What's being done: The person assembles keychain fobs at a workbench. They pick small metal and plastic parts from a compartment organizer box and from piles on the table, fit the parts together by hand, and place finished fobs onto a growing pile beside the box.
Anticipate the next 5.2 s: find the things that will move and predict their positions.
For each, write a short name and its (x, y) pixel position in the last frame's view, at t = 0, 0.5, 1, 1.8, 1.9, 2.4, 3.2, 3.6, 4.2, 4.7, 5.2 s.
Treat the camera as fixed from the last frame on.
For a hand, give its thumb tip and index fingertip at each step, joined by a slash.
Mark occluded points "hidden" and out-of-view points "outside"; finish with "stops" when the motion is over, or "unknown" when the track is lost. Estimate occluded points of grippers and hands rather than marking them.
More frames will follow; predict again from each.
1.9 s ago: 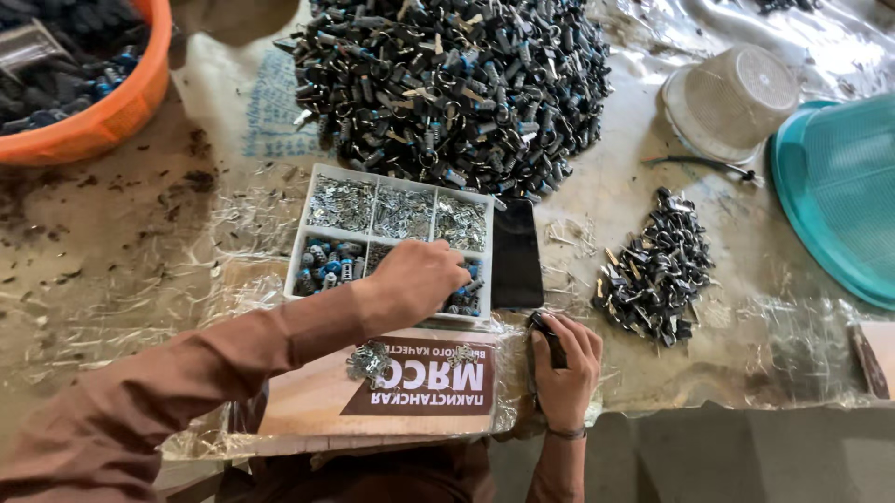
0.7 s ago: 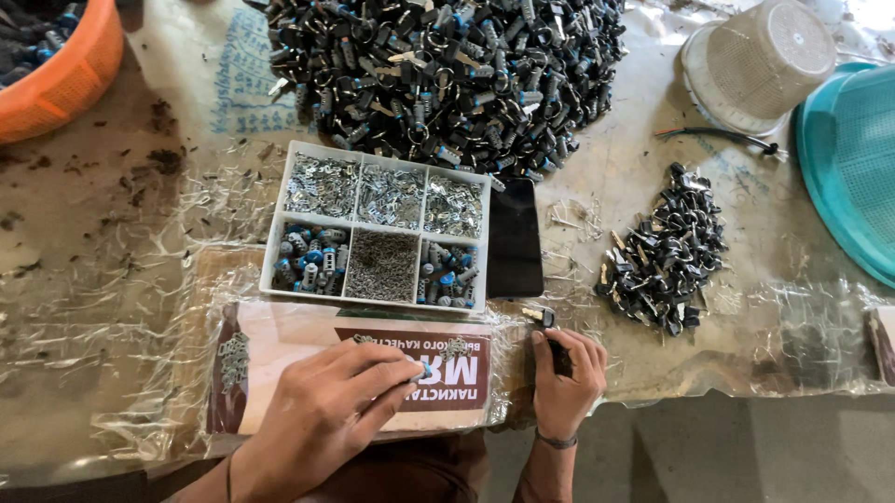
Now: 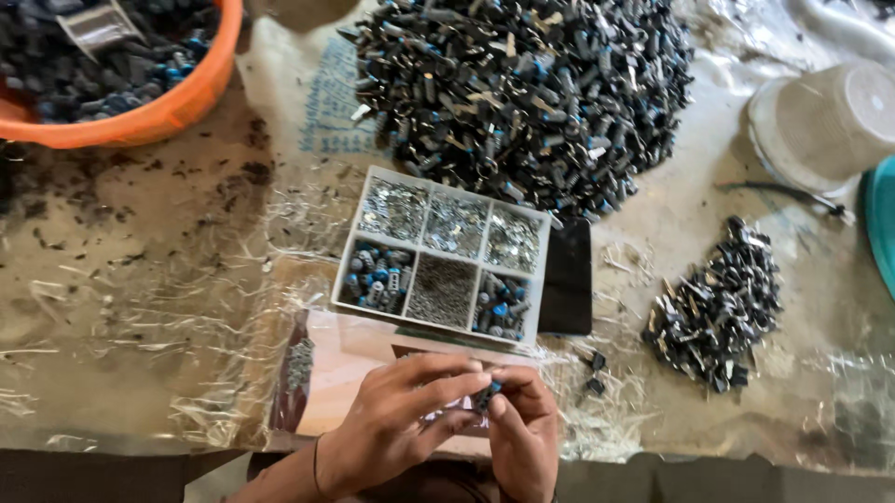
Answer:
grey lock cylinder with blue cap: (485, 395) (403, 240) (350, 214) (374, 225) (385, 229) (393, 229) (369, 216) (354, 210) (373, 261) (316, 265) (355, 275)
left hand: (465, 418)/(480, 380) (400, 269)/(398, 219) (351, 238)/(342, 190) (367, 246)/(371, 199) (370, 255)/(375, 210) (380, 253)/(384, 207) (365, 238)/(363, 188) (352, 233)/(352, 183) (347, 290)/(369, 239) (308, 280)/(298, 228) (346, 306)/(345, 262)
right hand: (501, 399)/(498, 377) (433, 259)/(440, 240) (401, 238)/(403, 233) (389, 238)/(393, 231) (393, 239)/(402, 235) (411, 226)/(416, 220) (394, 237)/(394, 231) (377, 231)/(379, 223) (391, 280)/(387, 269) (343, 299)/(351, 263) (392, 269)/(401, 261)

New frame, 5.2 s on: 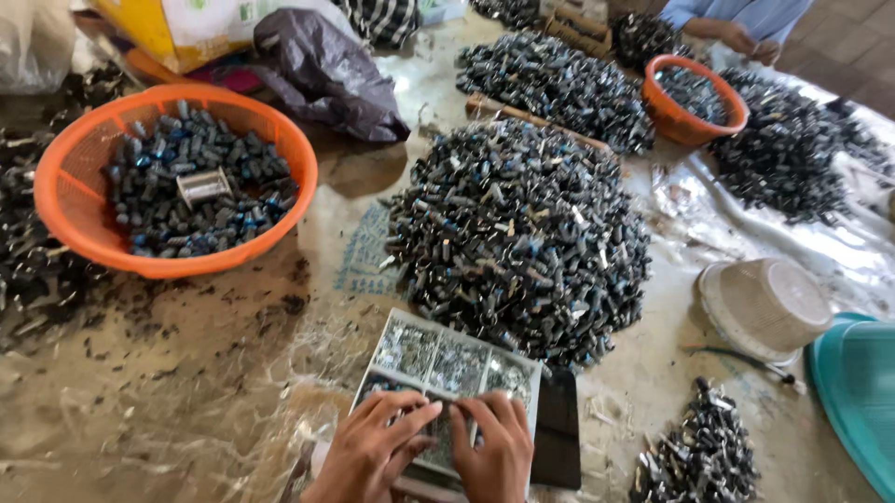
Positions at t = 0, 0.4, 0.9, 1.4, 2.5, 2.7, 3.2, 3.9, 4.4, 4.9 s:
grey lock cylinder with blue cap: (432, 422) (439, 419) (440, 411) (441, 418) (443, 426) (442, 430) (435, 420) (436, 416) (444, 420) (453, 424)
left hand: (421, 447)/(429, 412) (419, 449)/(432, 411) (435, 431)/(436, 393) (438, 436)/(438, 400) (444, 443)/(439, 407) (445, 445)/(440, 409) (441, 434)/(436, 402) (439, 430)/(435, 398) (444, 435)/(441, 403) (436, 441)/(452, 416)

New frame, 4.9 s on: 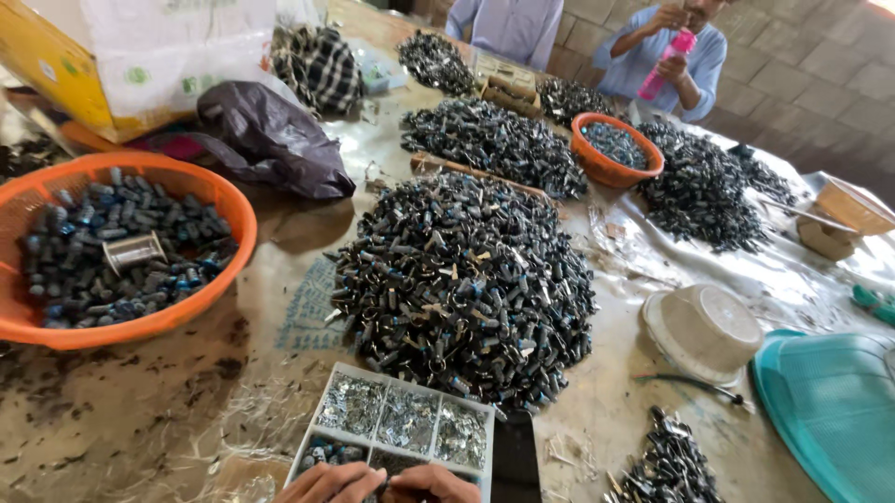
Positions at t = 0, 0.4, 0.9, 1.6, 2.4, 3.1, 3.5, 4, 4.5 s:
grey lock cylinder with blue cap: (372, 478) (380, 481) (391, 485) (397, 493) (389, 476) (387, 459) (386, 439) (376, 428) (375, 429)
left hand: outside/(378, 471) outside/(373, 475) (386, 502)/(390, 469) outside/(394, 472) (381, 495)/(388, 456) (383, 475)/(387, 439) (384, 457)/(384, 421) (378, 443)/(373, 410) (379, 445)/(372, 413)
right hand: (394, 488)/(402, 481) (392, 493)/(400, 484) (401, 497)/(405, 481) outside/(404, 495) (402, 495)/(404, 481) (392, 465)/(397, 445) (401, 445)/(402, 438) (387, 441)/(388, 438) (384, 437)/(387, 437)

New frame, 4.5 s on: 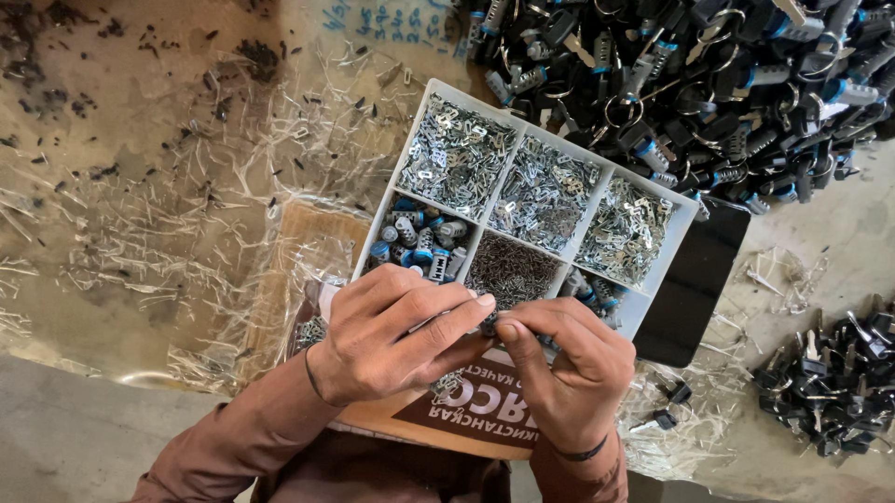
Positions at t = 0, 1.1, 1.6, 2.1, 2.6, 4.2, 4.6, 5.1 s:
grey lock cylinder with blue cap: (488, 321) (482, 310) (486, 316) (483, 345) (471, 393) outside outside outside
left hand: (493, 339)/(487, 298) (488, 332)/(485, 291) (485, 323)/(487, 292) (480, 360)/(479, 324) (471, 431)/(456, 401) outside outside outside
right hand: (504, 317)/(508, 314) (492, 322)/(498, 305) (525, 298)/(541, 287) (513, 323)/(523, 308) (487, 398)/(498, 355) unknown

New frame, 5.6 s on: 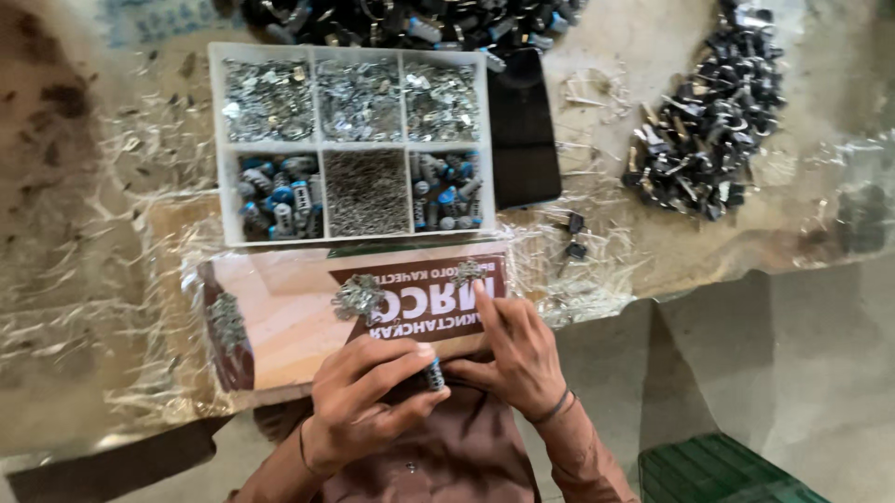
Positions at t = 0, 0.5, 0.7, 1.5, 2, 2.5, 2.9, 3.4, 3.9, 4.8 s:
grey lock cylinder with blue cap: (434, 372) (436, 376) (447, 382) (369, 399) (361, 407) (59, 437) (34, 434) (233, 420) (333, 405) (370, 403)
left hand: (443, 391)/(426, 359) (446, 395)/(430, 361) (455, 399)/(437, 361) (380, 418)/(357, 380) (367, 425)/(351, 391) (95, 452)/(25, 425) (67, 446)/outside (244, 438)/(211, 397) (347, 425)/(316, 390) (372, 425)/(357, 383)
right hand: (451, 365)/(479, 288) (464, 373)/(465, 365) (492, 374)/(490, 363) (394, 383)/(397, 380) (387, 403)/(386, 382) (217, 388)/(200, 356) (168, 394)/(173, 328) (297, 428)/(302, 412) (386, 380)/(389, 373) (397, 397)/(397, 391)

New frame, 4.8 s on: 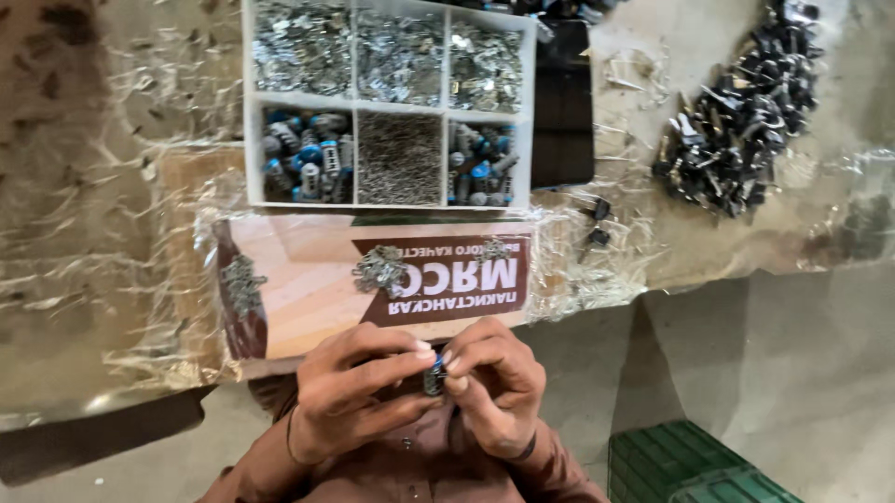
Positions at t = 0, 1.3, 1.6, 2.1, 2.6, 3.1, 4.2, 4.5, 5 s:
grey lock cylinder with blue cap: (434, 376) (444, 375) (451, 377) (447, 384) (458, 388) (461, 356) (476, 344) (480, 343) (469, 349)
left hand: (431, 398)/(425, 355) (438, 395)/(431, 354) (448, 395)/(440, 357) (451, 402)/(439, 368) (459, 404)/(455, 372) (464, 379)/(454, 335) (477, 364)/(471, 324) (475, 364)/(473, 324) (469, 371)/(468, 331)
right hand: (454, 372)/(455, 366) (459, 399)/(457, 387) (467, 404)/(461, 391) (462, 384)/(472, 379) (479, 382)/(480, 367) (471, 306)/(512, 261) (496, 348)/(506, 338) (490, 362)/(503, 349) (474, 356)/(494, 351)

